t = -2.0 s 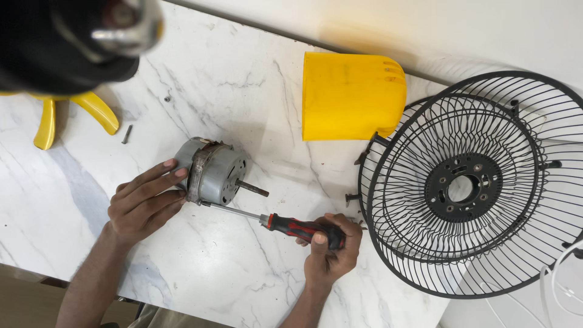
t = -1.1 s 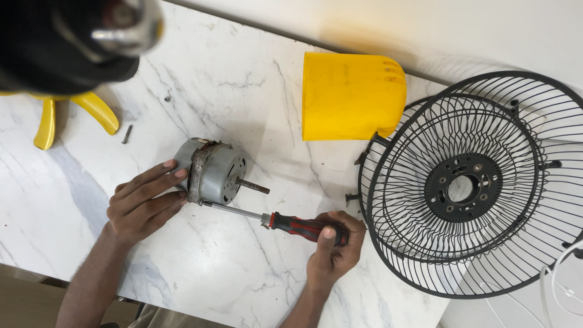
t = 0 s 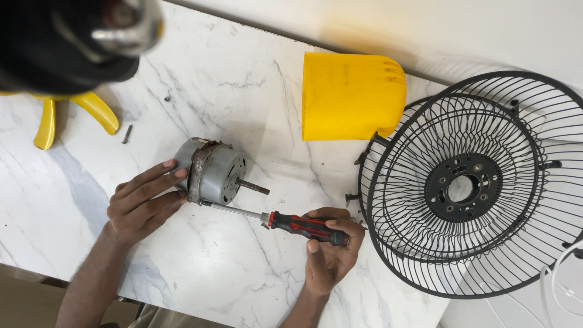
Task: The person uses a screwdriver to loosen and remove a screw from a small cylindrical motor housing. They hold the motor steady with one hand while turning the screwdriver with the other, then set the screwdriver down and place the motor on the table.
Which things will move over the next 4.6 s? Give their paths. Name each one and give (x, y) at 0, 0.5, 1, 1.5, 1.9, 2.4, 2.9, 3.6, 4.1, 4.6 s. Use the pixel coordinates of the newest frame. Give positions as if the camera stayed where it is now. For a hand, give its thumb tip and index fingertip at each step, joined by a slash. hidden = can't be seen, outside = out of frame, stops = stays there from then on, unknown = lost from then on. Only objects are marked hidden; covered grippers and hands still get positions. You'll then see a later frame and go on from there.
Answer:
right hand: (311, 238)/(331, 222) (331, 226)/(332, 212) (329, 225)/(327, 215) (314, 244)/(334, 223) (316, 238)/(334, 229) (313, 244)/(326, 236) (320, 245)/(333, 229) (312, 236)/(324, 224) (306, 227)/(327, 214) (310, 236)/(328, 226)

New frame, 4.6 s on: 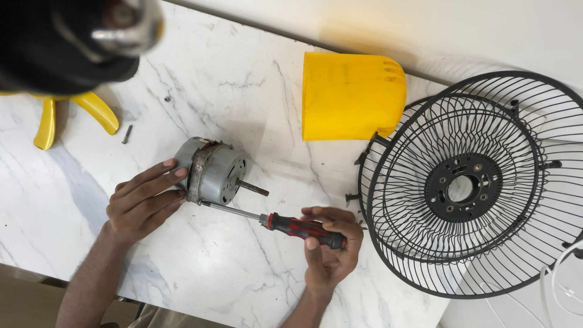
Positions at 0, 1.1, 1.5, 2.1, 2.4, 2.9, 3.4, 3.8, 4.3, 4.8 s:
right hand: (310, 236)/(327, 226) (310, 241)/(327, 220) (311, 236)/(325, 219) (314, 225)/(329, 214) (310, 232)/(324, 216) (307, 230)/(320, 215) (306, 232)/(326, 211) (308, 227)/(324, 214) (309, 232)/(325, 215) (308, 241)/(326, 225)

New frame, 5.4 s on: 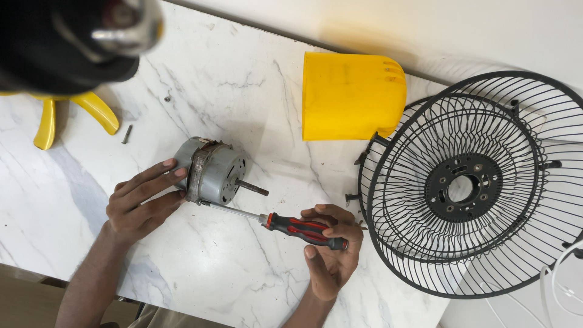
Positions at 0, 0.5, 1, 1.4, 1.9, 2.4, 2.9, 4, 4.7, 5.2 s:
right hand: (310, 248)/(328, 232) (315, 234)/(325, 224) (313, 242)/(325, 230) (313, 243)/(327, 229) (319, 232)/(330, 221) (311, 233)/(327, 220) (314, 241)/(323, 227) (305, 241)/(324, 221) (308, 227)/(327, 215) (306, 242)/(327, 224)

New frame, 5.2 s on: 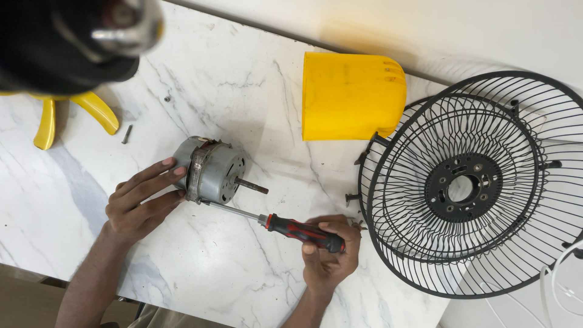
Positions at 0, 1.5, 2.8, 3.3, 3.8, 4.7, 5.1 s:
right hand: (306, 242)/(326, 224) (309, 238)/(326, 226) (313, 237)/(332, 220) (329, 247)/(332, 216) (320, 235)/(332, 216) (307, 237)/(330, 225) (309, 235)/(326, 227)

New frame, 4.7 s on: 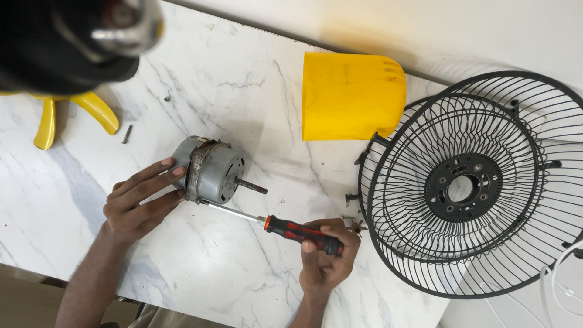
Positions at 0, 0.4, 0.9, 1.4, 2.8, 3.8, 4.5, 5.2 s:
right hand: (306, 237)/(329, 225) (309, 235)/(326, 227) (306, 250)/(326, 238) (306, 250)/(323, 237) (312, 247)/(323, 229) (304, 240)/(326, 220) (305, 243)/(327, 224) (306, 250)/(324, 229)

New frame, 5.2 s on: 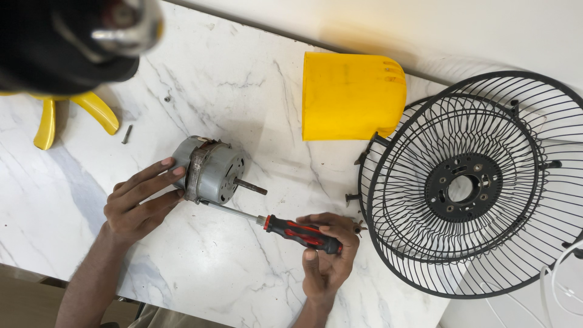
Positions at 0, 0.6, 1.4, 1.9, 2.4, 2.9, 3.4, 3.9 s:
right hand: (306, 250)/(324, 229) (303, 245)/(319, 227) (304, 244)/(322, 225) (304, 230)/(323, 220) (302, 243)/(319, 226) (304, 244)/(322, 230) (307, 248)/(326, 231) (302, 247)/(319, 233)

